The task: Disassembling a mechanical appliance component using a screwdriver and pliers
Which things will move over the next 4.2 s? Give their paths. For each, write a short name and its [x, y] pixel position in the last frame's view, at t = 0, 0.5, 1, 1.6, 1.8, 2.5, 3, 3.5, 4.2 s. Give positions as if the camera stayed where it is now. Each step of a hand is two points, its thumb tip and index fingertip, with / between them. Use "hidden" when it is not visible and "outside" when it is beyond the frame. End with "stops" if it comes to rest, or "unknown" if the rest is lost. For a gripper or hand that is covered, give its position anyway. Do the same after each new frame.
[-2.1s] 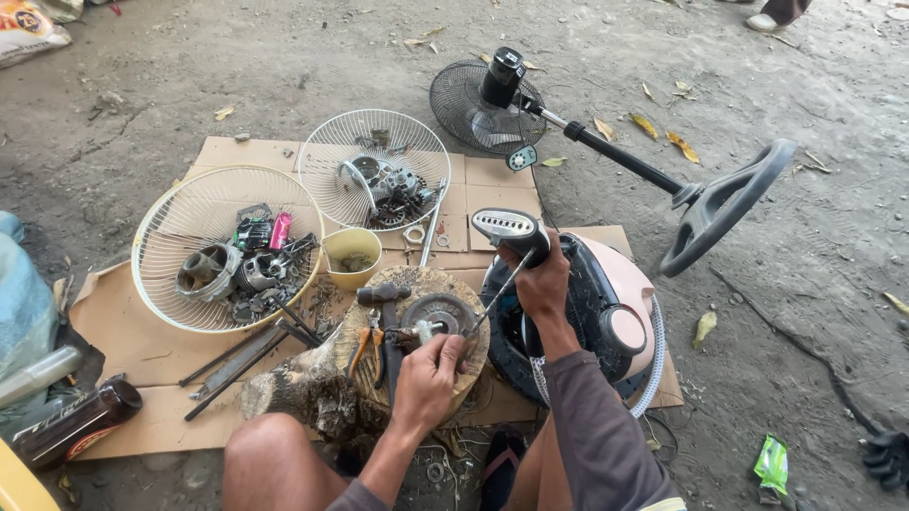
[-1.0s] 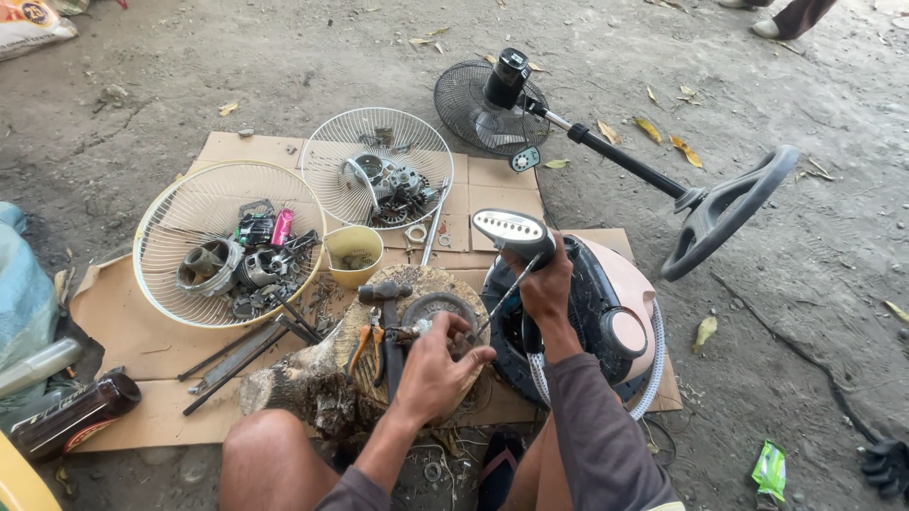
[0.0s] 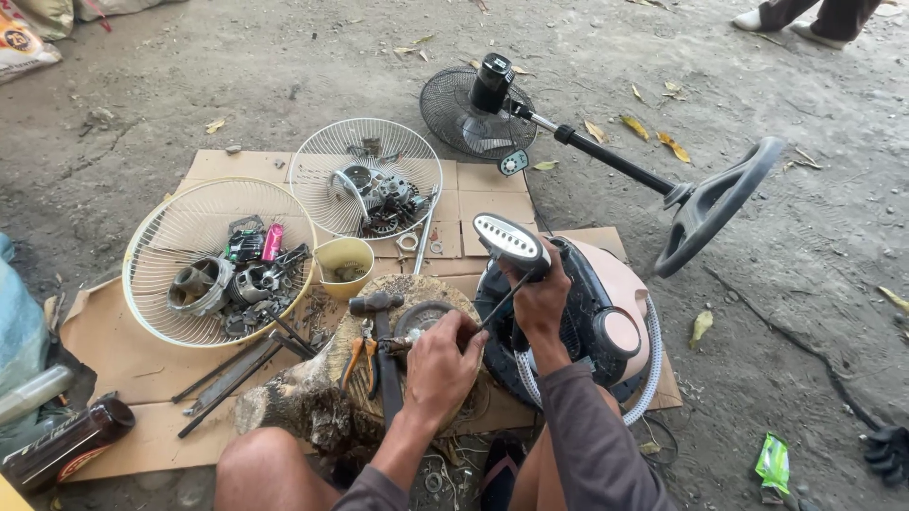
black garment steamer head with metal plate: [517, 247] [509, 255] [508, 252] [511, 253] [512, 252] [509, 256] [498, 253] [506, 249] [475, 255]
long screwdriver with dark handle: [484, 321] [493, 320] [515, 295] [515, 298] [516, 296] [439, 388] [430, 369] [423, 353] hidden
left hand: [485, 334]/[476, 338] [496, 329]/[490, 335] [514, 303]/[516, 320] [511, 303]/[519, 325] [514, 302]/[516, 321] [511, 295]/[509, 305] [508, 289]/[497, 292] [498, 282]/[493, 285] [490, 288]/[475, 279]
right hand: [491, 254]/[527, 231] [482, 265]/[515, 238] [484, 261]/[514, 237] [486, 263]/[516, 239] [486, 261]/[516, 239] [482, 257]/[514, 236] [474, 269]/[504, 236] [496, 266]/[516, 234] [480, 266]/[477, 243]

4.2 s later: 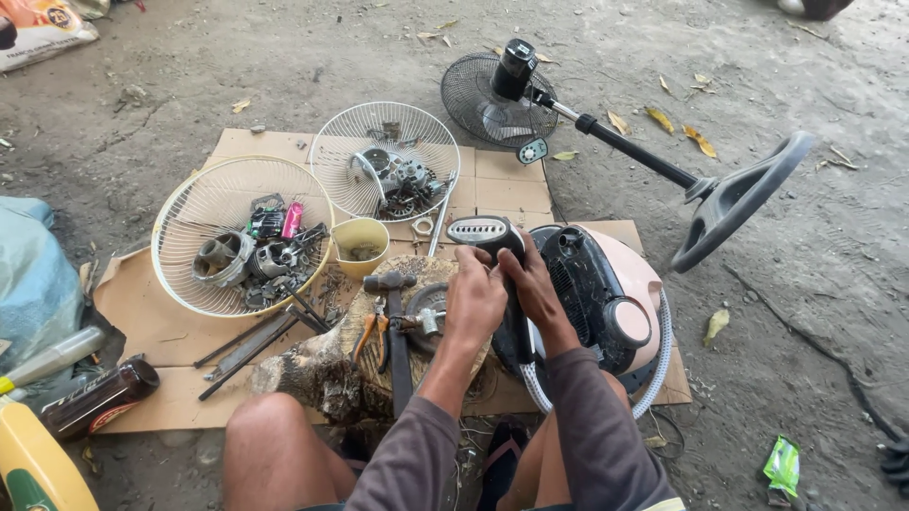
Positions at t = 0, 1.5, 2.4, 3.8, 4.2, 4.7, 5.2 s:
black garment steamer head with metal plate: [491, 238] [542, 230] [540, 236] [506, 239] stops
long screwdriver with dark handle: hidden [483, 317] [481, 316] [462, 321] [472, 318] [482, 296] [493, 280]
left hand: [505, 272]/[491, 262] [476, 353]/[461, 336] [484, 339]/[454, 316] [452, 329]/[454, 324] [470, 324]/[469, 335] [477, 305]/[477, 321] [484, 283]/[489, 300]
right hand: [495, 250]/[494, 227] [520, 253]/[545, 221] [509, 244]/[545, 217] [489, 250]/[518, 223] stops

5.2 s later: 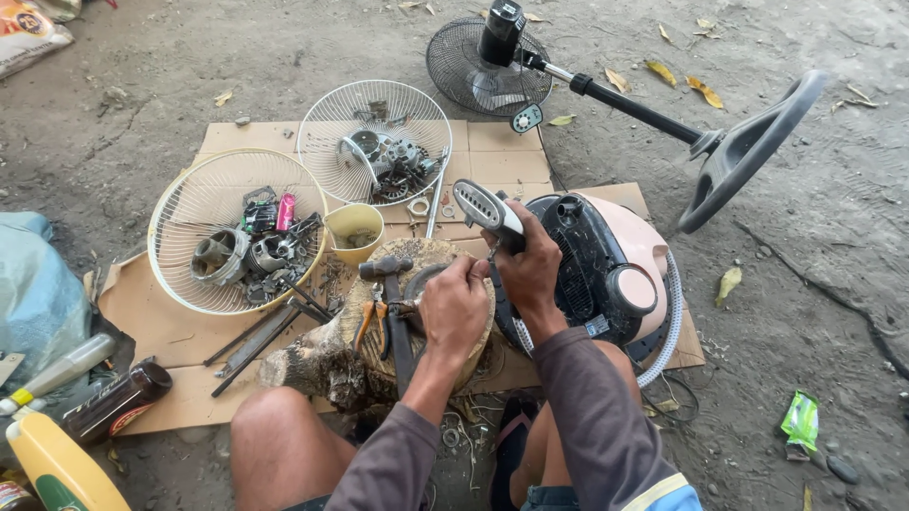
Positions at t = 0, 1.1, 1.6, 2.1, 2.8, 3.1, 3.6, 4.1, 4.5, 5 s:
black garment steamer head with metal plate: [493, 216] [484, 218] [483, 218] [476, 221] [493, 218] [502, 217] [505, 216] [520, 225] [506, 239] [501, 242]
left hand: [478, 261]/[486, 279] [488, 244]/[493, 258] [489, 248]/[494, 254] [495, 239]/[490, 240] [472, 289]/[473, 289] [390, 209]/[379, 188] [491, 228]/[474, 218] [455, 191]/[485, 206] [462, 184]/[491, 200] [432, 248]/[484, 183]
right hand: [479, 228]/[503, 197] [477, 239]/[493, 202] [480, 238]/[493, 202] [473, 241]/[486, 208] [482, 235]/[504, 205] [495, 237]/[517, 211] [492, 239]/[518, 209] [502, 239]/[511, 221] [500, 263]/[496, 236] [495, 266]/[487, 234]

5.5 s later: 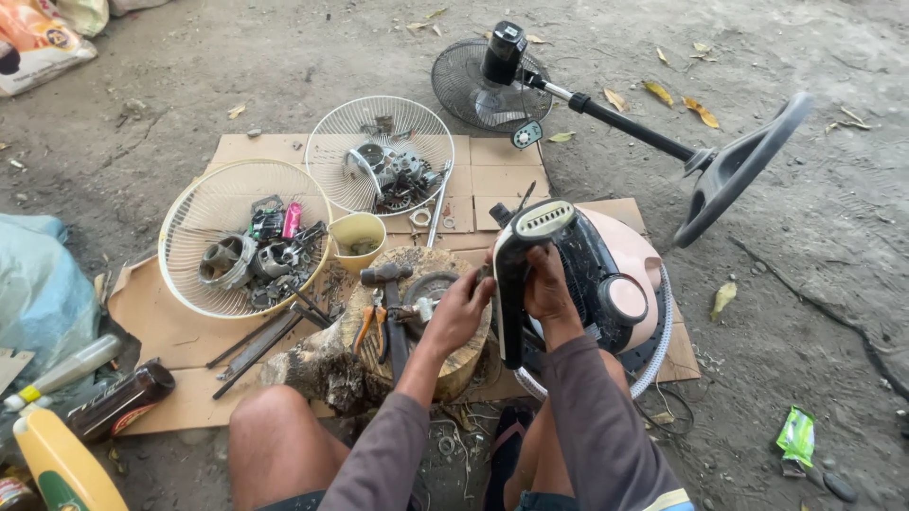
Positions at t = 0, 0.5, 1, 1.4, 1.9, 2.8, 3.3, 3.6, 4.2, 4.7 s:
black garment steamer head with metal plate: [531, 234] [553, 217] [578, 221] [577, 219] [596, 224] [591, 220] [587, 218] [581, 221] [577, 229] [563, 228]
long screwdriver with dark handle: [490, 273] [474, 328] [507, 335] [511, 332] [541, 322] [512, 320] [504, 325] [506, 309] [499, 289] [469, 295]
left hand: [495, 278]/[501, 282] [481, 359]/[466, 305] [509, 367]/[493, 312] [517, 368]/[496, 314] [543, 364]/[524, 314] [516, 332]/[511, 286] [514, 340]/[500, 313] [504, 336]/[502, 296] [491, 339]/[496, 295] [472, 328]/[463, 286]
right hand: [529, 247]/[513, 231] [536, 229]/[553, 210] [553, 229]/[590, 212] [547, 233]/[589, 206] [568, 230]/[612, 212] [574, 228]/[602, 210] [583, 238]/[580, 204] [565, 237]/[567, 209] [551, 246]/[567, 211] [636, 242]/[566, 204]

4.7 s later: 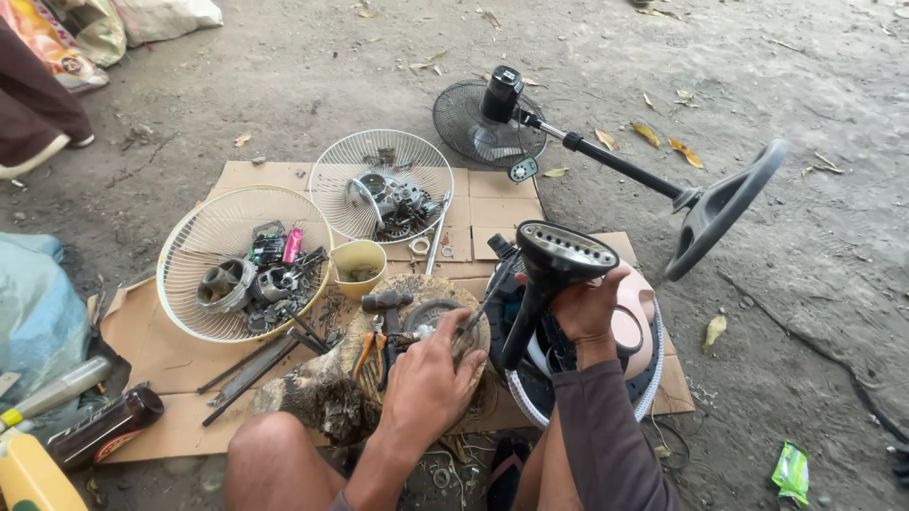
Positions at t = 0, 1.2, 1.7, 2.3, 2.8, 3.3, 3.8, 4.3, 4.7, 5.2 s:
black garment steamer head with metal plate: [560, 258] [537, 279] [539, 289] [539, 288] [542, 286] [537, 280] [540, 283] [535, 285] [528, 286] [524, 285]
long screwdriver with dark handle: [472, 319] [486, 340] [504, 333] [511, 342] [515, 339] [497, 345] [481, 338] [479, 340] [483, 331] [487, 317]
left hand: [474, 352]/[466, 311] [478, 373]/[472, 335] [488, 365]/[497, 326] [508, 368]/[497, 335] [504, 358]/[502, 348] [487, 361]/[479, 363] [484, 356]/[467, 354] [479, 358]/[460, 352] [490, 342]/[477, 339] [487, 328]/[481, 331]
right hand: [629, 273]/[562, 235] [528, 291]/[543, 269] [537, 284]/[555, 273] [540, 284]/[558, 269] [538, 285]/[557, 267] [532, 279]/[553, 262] [533, 282]/[556, 268] [529, 288]/[549, 269] [527, 293]/[540, 273] [522, 288]/[536, 270]

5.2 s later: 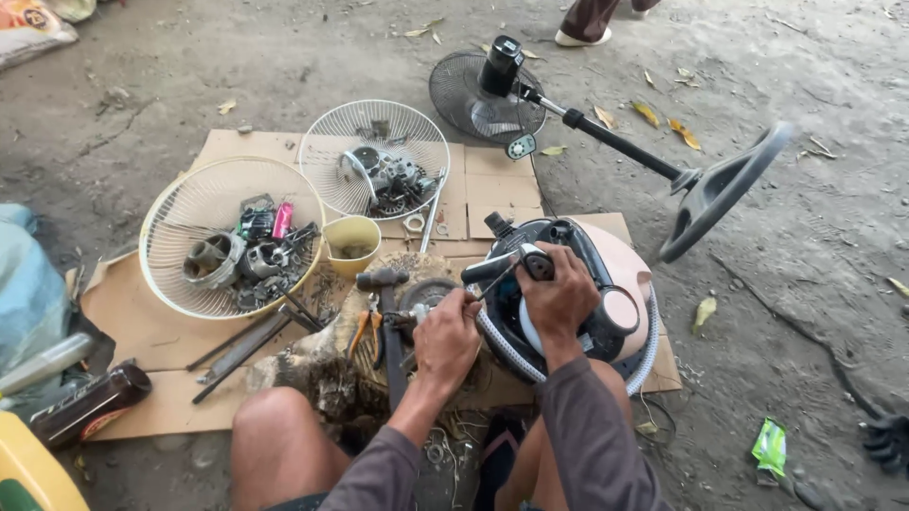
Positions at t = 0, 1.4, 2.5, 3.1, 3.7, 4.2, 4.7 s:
long screwdriver with dark handle: [483, 294] [422, 354] [512, 276] [515, 273] [429, 349] [429, 354] [424, 346]
left hand: [484, 305]/[477, 308] [507, 293]/[491, 289] [512, 282]/[510, 296] [509, 275]/[506, 292] [512, 275]/[508, 277] stops

